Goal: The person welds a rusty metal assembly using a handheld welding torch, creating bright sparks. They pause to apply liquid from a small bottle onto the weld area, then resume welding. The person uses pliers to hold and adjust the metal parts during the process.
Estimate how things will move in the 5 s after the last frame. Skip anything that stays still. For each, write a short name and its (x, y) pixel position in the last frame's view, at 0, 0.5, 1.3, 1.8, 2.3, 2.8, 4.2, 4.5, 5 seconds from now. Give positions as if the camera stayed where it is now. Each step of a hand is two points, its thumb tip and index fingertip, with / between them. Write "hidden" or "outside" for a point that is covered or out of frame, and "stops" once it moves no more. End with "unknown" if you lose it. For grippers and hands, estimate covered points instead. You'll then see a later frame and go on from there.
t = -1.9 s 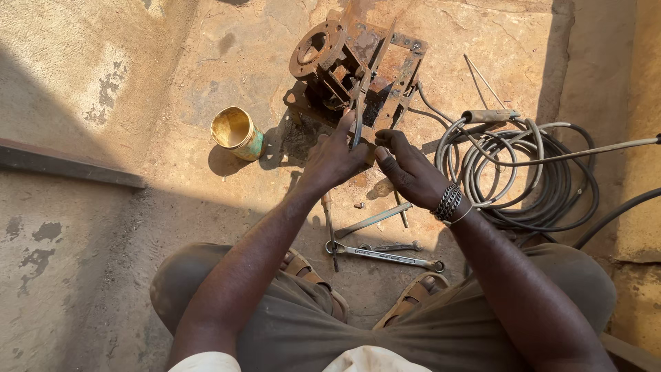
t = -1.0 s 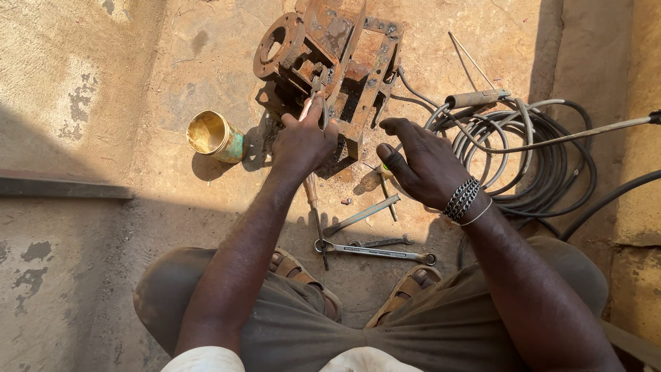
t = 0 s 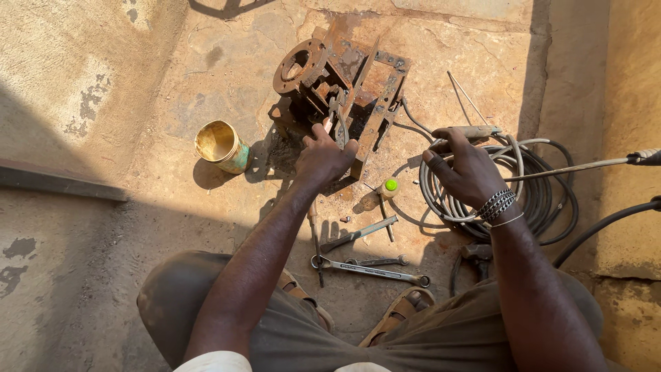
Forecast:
welding electrode holder with rod: (470, 132) (470, 132) (470, 132) (470, 132) (470, 132) (473, 132) (464, 134) (445, 132) (438, 134)

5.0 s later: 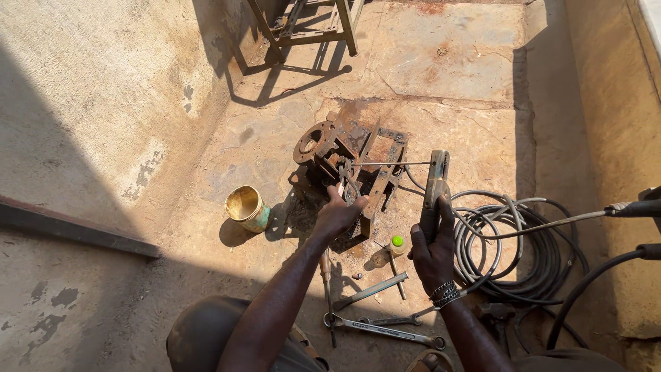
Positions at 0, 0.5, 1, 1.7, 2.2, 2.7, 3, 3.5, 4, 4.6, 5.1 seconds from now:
right hand: (415, 228)/(442, 197) (415, 228)/(443, 196) (414, 229)/(441, 197) (413, 227)/(442, 196) (411, 232)/(437, 201) (421, 232)/(450, 203) (416, 235)/(445, 204) (422, 235)/(453, 203) (422, 234)/(454, 203) (420, 233)/(450, 202) (415, 234)/(444, 203)

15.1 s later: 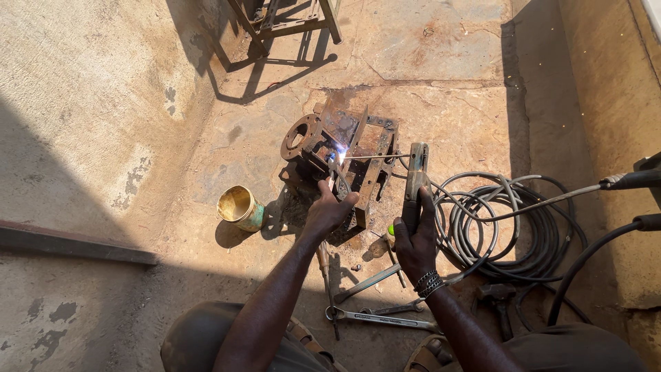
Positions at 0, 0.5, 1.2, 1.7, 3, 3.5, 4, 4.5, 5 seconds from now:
welding electrode holder with rod: (414, 186) (414, 186) (421, 185) (434, 184) (433, 183) (429, 183) (427, 184) (424, 186) (419, 186)
left hand: (353, 198)/(322, 182) (354, 196)/(322, 181) (357, 194)/(324, 183) (346, 185)/(323, 181) (343, 197)/(318, 180) (352, 183)/(317, 181) (353, 192)/(319, 184) stops
right hand: (398, 220)/(424, 188) (398, 219)/(424, 187) (406, 217)/(432, 188) (412, 222)/(447, 188) (414, 215)/(443, 186) (410, 219)/(441, 187) (410, 220)/(440, 187) (407, 224)/(435, 190) (404, 222)/(429, 188)

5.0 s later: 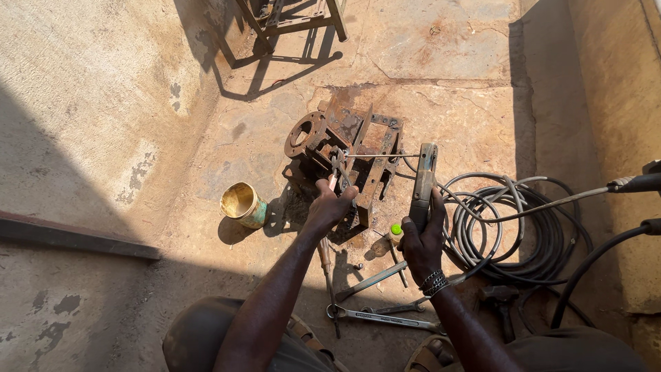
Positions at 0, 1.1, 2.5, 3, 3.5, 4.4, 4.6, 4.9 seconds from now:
right hand: (407, 221)/(433, 188) (404, 213)/(430, 181) (407, 209)/(433, 178) (407, 211)/(434, 179) (407, 210)/(434, 179) (406, 210)/(431, 178) (406, 211)/(431, 179) (414, 206)/(440, 177)

